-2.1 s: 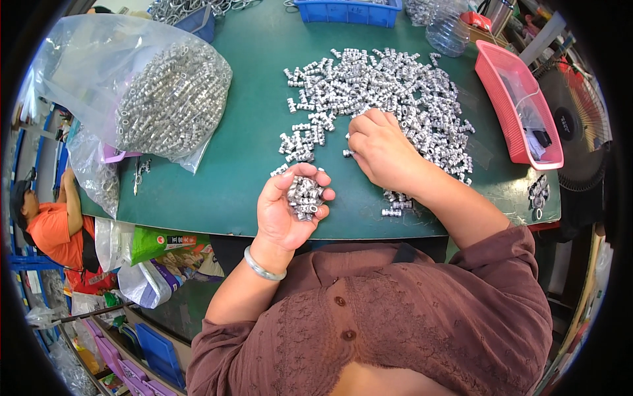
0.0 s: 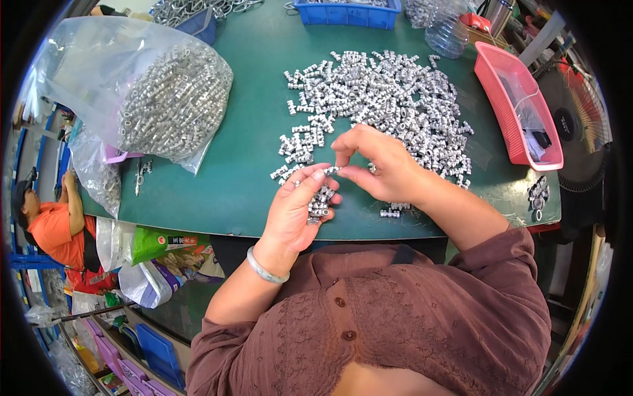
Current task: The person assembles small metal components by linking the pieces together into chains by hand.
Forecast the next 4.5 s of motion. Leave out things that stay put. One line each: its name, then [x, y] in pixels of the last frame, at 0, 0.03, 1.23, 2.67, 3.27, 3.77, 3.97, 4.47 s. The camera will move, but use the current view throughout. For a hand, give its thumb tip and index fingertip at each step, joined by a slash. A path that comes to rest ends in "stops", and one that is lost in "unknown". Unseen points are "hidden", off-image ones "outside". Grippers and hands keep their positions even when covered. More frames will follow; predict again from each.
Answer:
handful of small silver metal parts: [319, 202] [319, 202] [139, 140] hidden hidden hidden hidden hidden
handful of small silver metal parts: hidden hidden hidden hidden [314, 182] [320, 181] [312, 183] [301, 190]
left hand: [314, 170]/[322, 168] [315, 171]/[323, 168] [120, 116]/[128, 114] unknown
right hand: [347, 167]/[338, 150] [346, 169]/[337, 150] [357, 168]/[353, 164] [339, 173]/[329, 162] [342, 174]/[338, 171] [342, 171]/[327, 161] stops

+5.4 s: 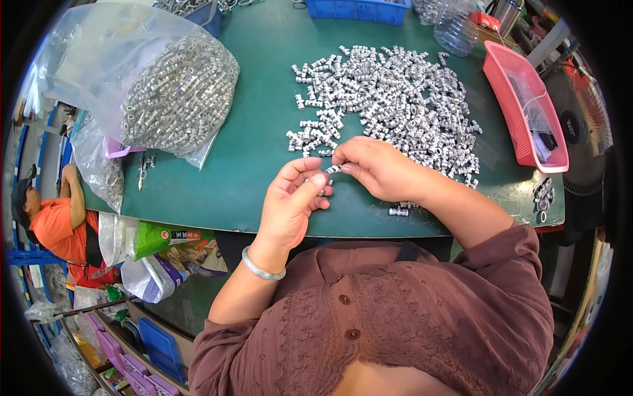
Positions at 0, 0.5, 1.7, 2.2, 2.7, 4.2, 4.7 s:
handful of small silver metal parts: [320, 186] [313, 181] [317, 186] [294, 184] [296, 181] [307, 190] [305, 187]
left hand: [313, 173]/[320, 164] [304, 165]/[316, 163] [316, 165]/[320, 169] [286, 159]/[294, 161] [286, 160]/[296, 161] [304, 167]/[311, 162] [296, 163]/[306, 161]
right hand: [345, 170]/[340, 165] [347, 163]/[336, 151] [337, 184]/[328, 166] [342, 191]/[339, 184] [354, 182]/[350, 168] [331, 142]/[333, 135] [337, 154]/[342, 144]

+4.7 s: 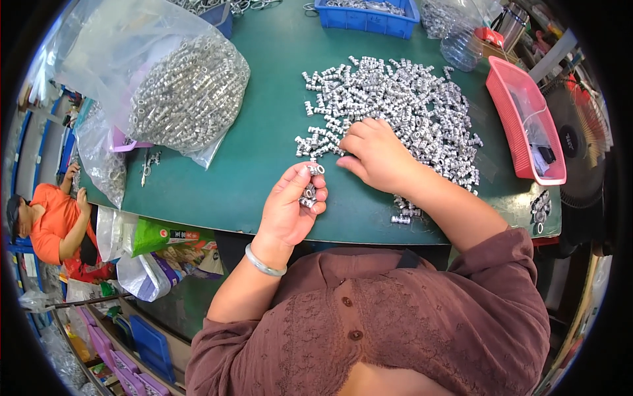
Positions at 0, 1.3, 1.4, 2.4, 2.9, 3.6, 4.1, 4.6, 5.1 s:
left hand: [302, 168]/[312, 166] [298, 167]/[315, 163] [303, 168]/[319, 165] [304, 174]/[313, 173] [309, 172]/[317, 168] [316, 171]/[321, 170] [307, 168]/[316, 166] [289, 172]/[302, 164] [296, 165]/[305, 163]
right hand: [342, 161]/[347, 152] [359, 156]/[359, 151] [355, 153]/[350, 148] [339, 144]/[333, 134] [349, 146]/[348, 138] [350, 155]/[350, 149] [340, 170]/[335, 153] [330, 158]/[330, 149] [323, 173]/[324, 167]

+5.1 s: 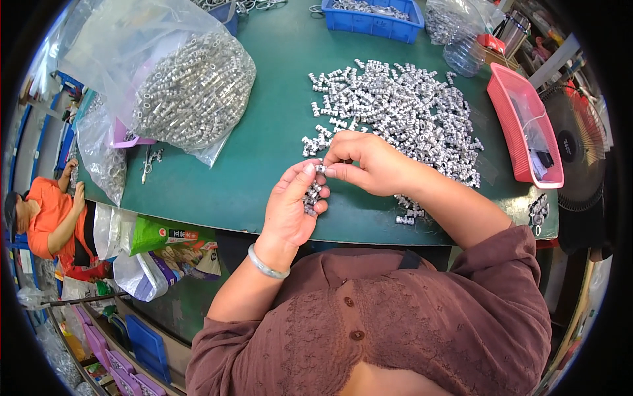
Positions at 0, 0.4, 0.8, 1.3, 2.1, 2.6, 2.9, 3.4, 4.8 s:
handful of small silver metal parts: [313, 195] [302, 193] [308, 192] [315, 198] [303, 192] [316, 197] [308, 190] [296, 190] [302, 188]
left hand: [305, 165]/[313, 162] [292, 164]/[305, 168] [300, 166]/[309, 162] [309, 169]/[317, 165] [291, 168]/[304, 161] [308, 164]/[318, 161] [299, 162]/[312, 163] [283, 165]/[298, 165] [291, 162]/[300, 164]
right hand: [332, 173]/[333, 166] [338, 148]/[336, 138] [348, 154]/[349, 149] [339, 166]/[340, 159] [338, 160]/[330, 139] [338, 173]/[320, 144] [335, 173]/[318, 145] [335, 176]/[330, 169] [318, 149]/[320, 136]

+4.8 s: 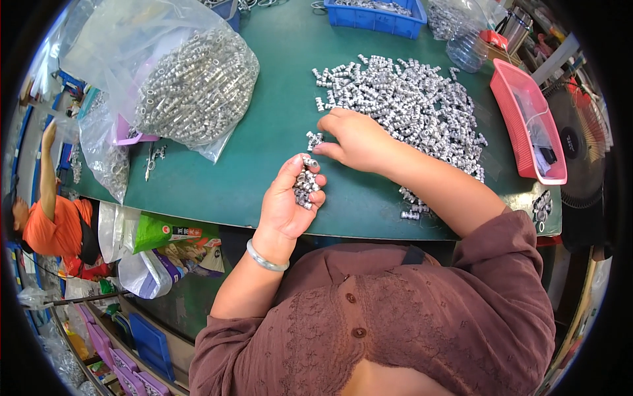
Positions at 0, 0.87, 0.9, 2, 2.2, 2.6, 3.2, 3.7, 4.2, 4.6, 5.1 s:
handful of small silver metal parts: [307, 183] [312, 183] [311, 183] [304, 185] [311, 185] [307, 183] [308, 180] [294, 183] [258, 174] hidden hidden
left hand: [295, 157]/[304, 159] [300, 155]/[309, 149] [299, 155]/[309, 150] [291, 158]/[300, 157] [301, 158]/[305, 155] [295, 159]/[302, 156] [291, 155]/[307, 148] [283, 154]/[288, 150] [240, 142]/[249, 141] unknown
right hand: [322, 145]/[323, 131] [322, 160]/[321, 157] [321, 159]/[320, 156] [326, 153]/[317, 135] [327, 163]/[307, 144] [334, 159]/[332, 135] [328, 167]/[322, 153] [322, 186]/[301, 162] [302, 178]/[268, 158] [335, 146]/[316, 128] [377, 159]/[365, 137]

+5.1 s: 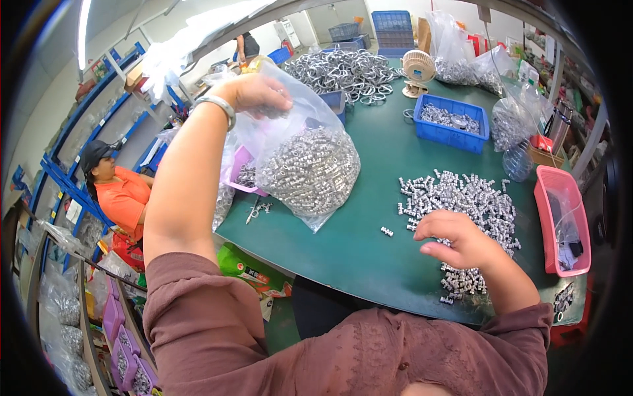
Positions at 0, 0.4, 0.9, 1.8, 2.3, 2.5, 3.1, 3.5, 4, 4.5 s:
pile of small silver metal parts: [465, 210] [465, 210] [465, 210] [466, 228] [466, 230] [460, 224] [451, 230] stops
left hand: [288, 109]/[289, 107] [263, 85]/[263, 82] [370, 232]/[379, 215] [422, 242]/[430, 214] [446, 246]/[457, 218] [449, 238]/[457, 219] [392, 248]/[398, 234] [392, 285]/[394, 276] [431, 305]/[433, 299] [428, 302]/[430, 298]

